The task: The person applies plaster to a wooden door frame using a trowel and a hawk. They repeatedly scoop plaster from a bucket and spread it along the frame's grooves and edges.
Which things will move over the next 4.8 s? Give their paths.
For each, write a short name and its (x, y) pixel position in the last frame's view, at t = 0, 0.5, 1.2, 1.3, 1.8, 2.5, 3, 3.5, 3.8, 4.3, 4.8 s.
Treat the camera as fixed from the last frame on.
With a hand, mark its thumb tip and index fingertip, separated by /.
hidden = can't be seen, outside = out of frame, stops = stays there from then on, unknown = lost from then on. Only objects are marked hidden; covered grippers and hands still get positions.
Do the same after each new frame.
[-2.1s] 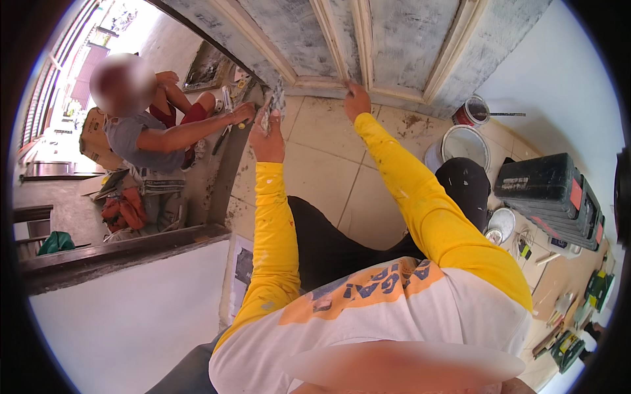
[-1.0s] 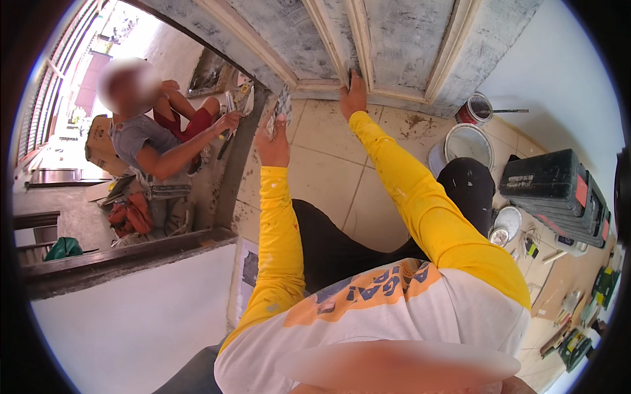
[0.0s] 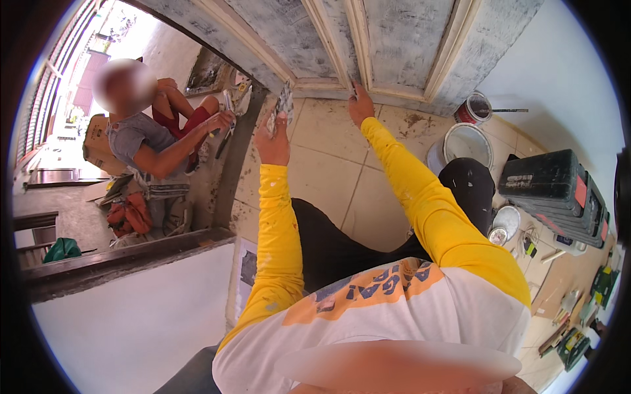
plaster-smeared square metal scraper: (282, 104) (283, 103) (296, 117) (288, 117) (292, 118) (267, 109) (267, 110) (270, 106) (274, 102) (285, 118) (294, 130)
dark metal putty blade with grip: (353, 90) (353, 87) (310, 94) (327, 98) (333, 108) (361, 91) (350, 85) (348, 86) (351, 98) (342, 89) (318, 93)
left hand: (285, 112)/(272, 108) (285, 111)/(272, 107) (279, 116)/(285, 108) (271, 119)/(276, 111) (298, 126)/(292, 107) (270, 114)/(257, 108) (269, 116)/(257, 110) (273, 114)/(262, 106) (276, 113)/(266, 104) (274, 130)/(273, 120) (279, 138)/(280, 118)
right hand: (351, 96)/(354, 79) (353, 93)/(353, 77) (344, 107)/(308, 102) (348, 110)/(313, 105) (343, 92)/(330, 94) (356, 95)/(362, 84) (350, 91)/(352, 77) (345, 91)/(351, 76) (351, 102)/(352, 87) (345, 98)/(333, 82) (353, 116)/(316, 120)

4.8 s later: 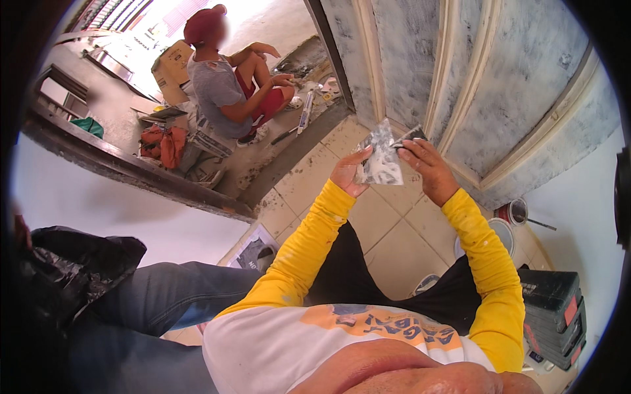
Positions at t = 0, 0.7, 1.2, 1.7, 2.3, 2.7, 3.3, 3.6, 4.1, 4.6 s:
plaster-smeared square metal scraper: (381, 158) (373, 131) (388, 148) (371, 126) (381, 134) stops
dark metal putty blade with grip: (410, 139) (422, 161) (421, 167) (468, 152) (428, 158) (422, 153) (420, 149) (422, 153) (421, 145) (424, 135)
left hand: (367, 158)/(373, 142) (359, 135)/(366, 129) (399, 160)/(401, 141) (377, 140)/(372, 132) (384, 139)/(377, 133) stops
right hand: (426, 172)/(399, 160) (442, 158)/(424, 152) (445, 163)/(431, 157) (486, 157)/(478, 133) (424, 162)/(430, 155) (418, 157)/(426, 147) (416, 158)/(426, 145) (416, 161)/(427, 148) (413, 155)/(423, 141) (418, 144)/(431, 131)

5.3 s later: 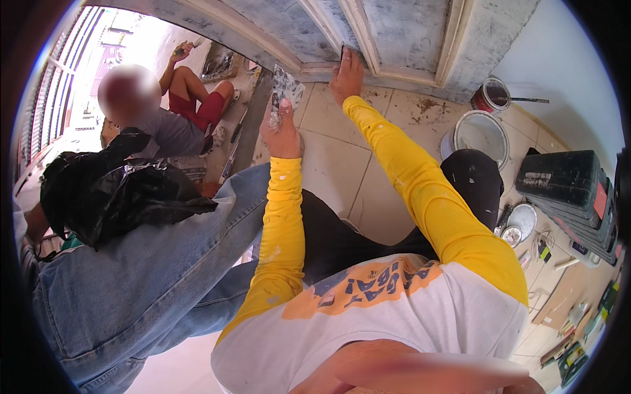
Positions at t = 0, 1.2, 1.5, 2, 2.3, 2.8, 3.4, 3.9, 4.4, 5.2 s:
plaster-smeared square metal scraper: (286, 91) (303, 103) (271, 107) (257, 98) (271, 103) (254, 75) (295, 103) (259, 113) (268, 112) (272, 105)
dark metal putty blade with grip: (342, 54) (298, 76) (338, 105) (331, 52) (345, 37) (346, 44) (353, 49) (371, 20) (368, 77) (360, 94)
left hand: (286, 101)/(285, 98) (277, 106)/(285, 97) (252, 111)/(260, 99) (244, 112)/(249, 97) (247, 106)/(255, 92) (228, 93)/(236, 74) (303, 109)/(297, 81) (256, 119)/(250, 113) (260, 116)/(254, 112) (266, 112)/(258, 109)
right hand: (340, 69)/(346, 47) (344, 89)/(302, 81) (361, 95)/(326, 92) (349, 46)/(335, 51) (358, 38)/(353, 33) (362, 46)/(348, 44) (361, 46)/(352, 44) (374, 43)/(371, 38) (366, 90)/(370, 82) (359, 102)/(362, 89)

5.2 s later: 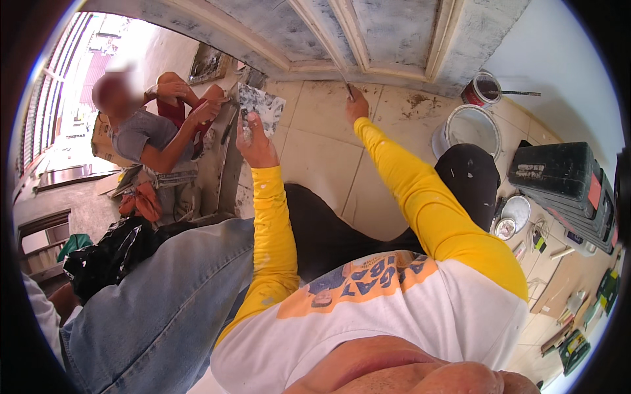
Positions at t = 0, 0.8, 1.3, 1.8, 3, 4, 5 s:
plaster-smeared square metal scraper: (260, 108) (271, 107) (270, 108) (265, 115) (266, 109) (277, 112) (260, 108)
dark metal putty blade with grip: (349, 89) (342, 80) (330, 83) (335, 68) (361, 95) (335, 56) (354, 86)
left hand: (255, 116)/(247, 112) (264, 113)/(252, 111) (264, 111)/(257, 107) (260, 116)/(247, 115) (266, 117)/(251, 109) (253, 115)/(258, 102) (245, 124)/(250, 114)
right hand: (348, 97)/(351, 84) (339, 98)/(347, 80) (337, 96)/(340, 79) (332, 84)/(339, 70) (359, 89)/(359, 89) (344, 67)/(346, 59) (363, 104)/(359, 89)

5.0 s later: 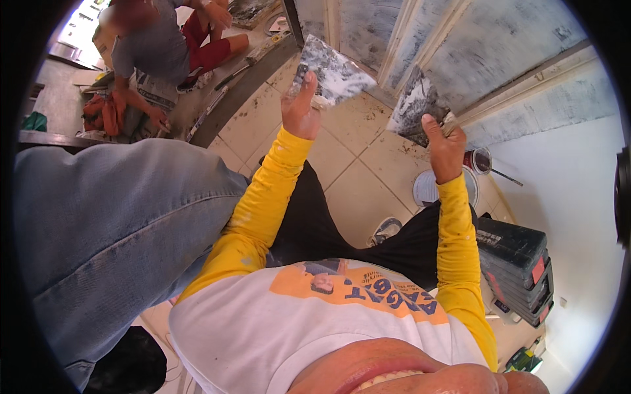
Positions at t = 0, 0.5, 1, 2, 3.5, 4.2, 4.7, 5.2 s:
plaster-smeared square metal scraper: (331, 74) (342, 91) (323, 84) (310, 90) (307, 84) (345, 39) (348, 118) (353, 121)
dark metal putty blade with grip: (418, 108) (402, 91) (385, 119) (387, 105) (346, 106) (421, 123) (443, 133) (444, 135)
left hand: (310, 79)/(315, 73) (333, 96)/(329, 85) (314, 85)/(309, 79) (300, 87)/(296, 79) (303, 96)/(297, 70) (335, 41)/(332, 36) (369, 99)/(357, 95) (370, 103)/(362, 101)
right hand: (417, 125)/(418, 112) (410, 122)/(393, 102) (390, 132)/(384, 120) (381, 113)/(389, 101) (342, 126)/(345, 104) (422, 140)/(415, 127) (444, 149)/(449, 142) (444, 147)/(449, 140)

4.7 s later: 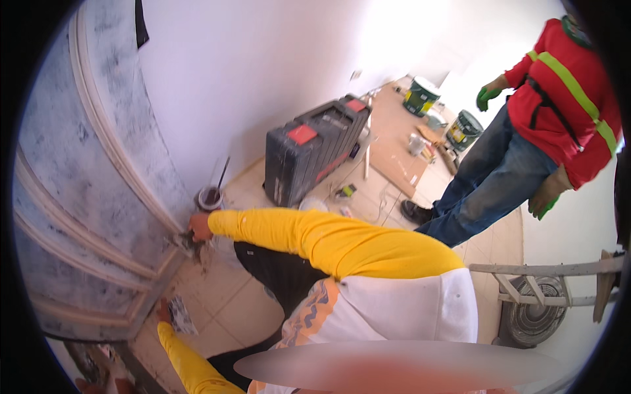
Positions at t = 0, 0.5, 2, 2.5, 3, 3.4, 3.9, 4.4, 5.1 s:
plaster-smeared square metal scraper: (181, 315) (184, 311) (185, 318) (184, 314) (183, 312) (180, 313) (180, 321) (178, 312) (214, 283)
dark metal putty blade with grip: (184, 239) (186, 238) (182, 220) (180, 222) (152, 169) (123, 49) (186, 238) (184, 223) (244, 147)
left hand: (163, 295)/(162, 302) (167, 295)/(167, 299) (170, 303)/(174, 314) (171, 296)/(173, 306) (170, 289)/(171, 299) (168, 292)/(169, 301) (167, 303)/(168, 310) (167, 297)/(168, 301) (210, 252)/(210, 248)
right hand: (196, 240)/(192, 233) (195, 239)/(191, 232) (196, 224)/(192, 216) (189, 222)/(187, 213) unknown

